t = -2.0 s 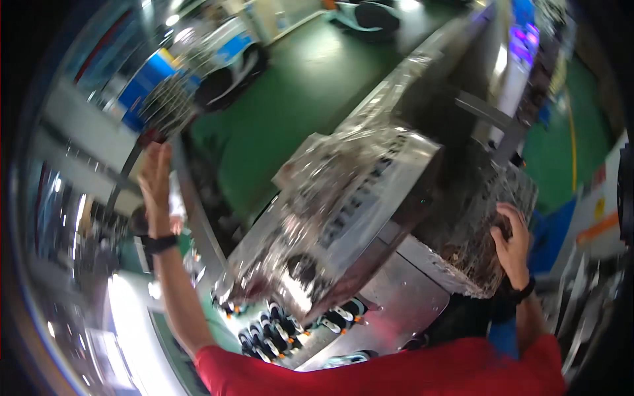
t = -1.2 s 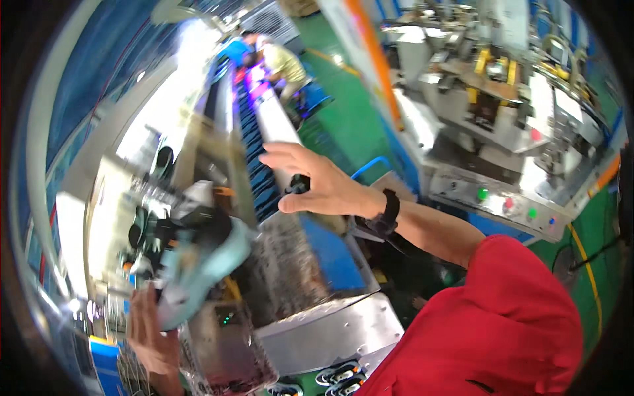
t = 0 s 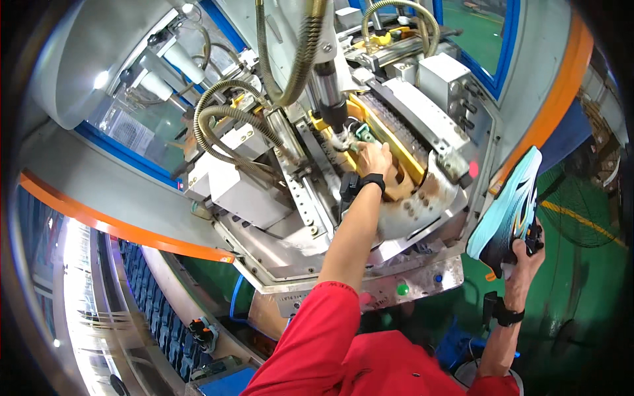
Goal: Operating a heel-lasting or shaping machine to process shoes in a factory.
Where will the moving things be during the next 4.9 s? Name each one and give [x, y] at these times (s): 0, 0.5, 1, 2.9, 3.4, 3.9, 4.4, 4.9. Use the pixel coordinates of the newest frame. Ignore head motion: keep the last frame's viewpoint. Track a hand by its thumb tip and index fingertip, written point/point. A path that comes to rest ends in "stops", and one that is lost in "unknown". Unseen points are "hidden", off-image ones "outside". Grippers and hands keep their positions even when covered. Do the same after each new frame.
black and turquoise sneaker: [508, 213] [403, 121] [358, 144] hidden [177, 331] hidden hidden hidden
black and turquoise sneaker: [363, 138] [346, 196] [268, 358] hidden hidden hidden hidden hidden
black and turquoise sneaker: hidden hidden hidden hidden [200, 368] [434, 259] [513, 223] [399, 119]
black and turquoise sneaker: hidden hidden hidden hidden hidden [395, 162] [358, 136] [329, 198]
left hand: [384, 145]/[359, 144] [336, 212]/[339, 208] [278, 387]/[269, 376] unknown
right hand: [519, 237]/[530, 214] [403, 113]/[416, 106] [343, 142]/[343, 129] outside outside [440, 295]/[449, 276] [522, 246]/[535, 226] [407, 105]/[421, 94]

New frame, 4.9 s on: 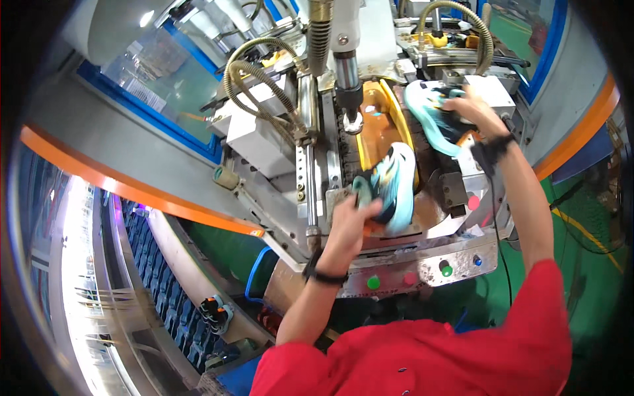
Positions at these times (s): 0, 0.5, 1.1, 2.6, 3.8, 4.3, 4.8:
black and turquoise sneaker: [439, 116] [366, 138] hidden hidden hidden hidden hidden
black and turquoise sneaker: [388, 187] [278, 344] outside hidden hidden hidden hidden
black and turquoise sneaker: hidden hidden hidden outside [275, 339] [459, 244] [480, 194]
black and turquoise sneaker: hidden hidden hidden hidden [389, 155] [389, 155] [363, 137]
left hand: [380, 200]/[377, 193] [299, 369]/[283, 357] outside/[332, 393] outside outside/[262, 378] [417, 241]/[406, 219] [359, 142]/[352, 142]
right hand: [452, 107]/[463, 98] [379, 124]/[382, 110] [350, 253]/[345, 248] [240, 382]/[229, 380] [287, 361]/[266, 335] [455, 251]/[463, 218] [490, 202]/[500, 179]

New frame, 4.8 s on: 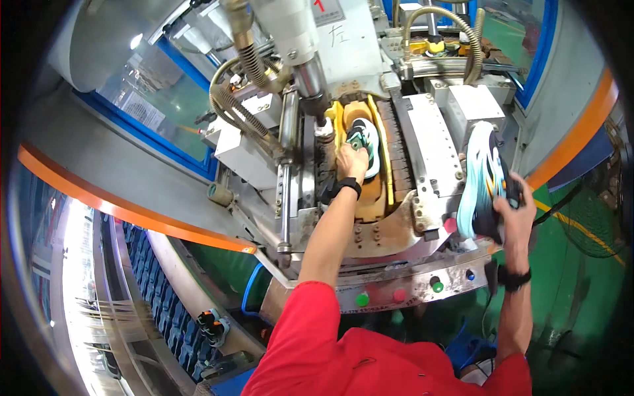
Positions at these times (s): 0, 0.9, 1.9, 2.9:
black and turquoise sneaker: [486, 184] [343, 174] hidden hidden
black and turquoise sneaker: [363, 147] [290, 371] outside hidden
left hand: [359, 152]/[351, 153] [303, 388]/[302, 382] outside unknown
right hand: [496, 198]/[504, 174] [343, 238]/[339, 231] [228, 353]/[224, 342] outside/[230, 377]

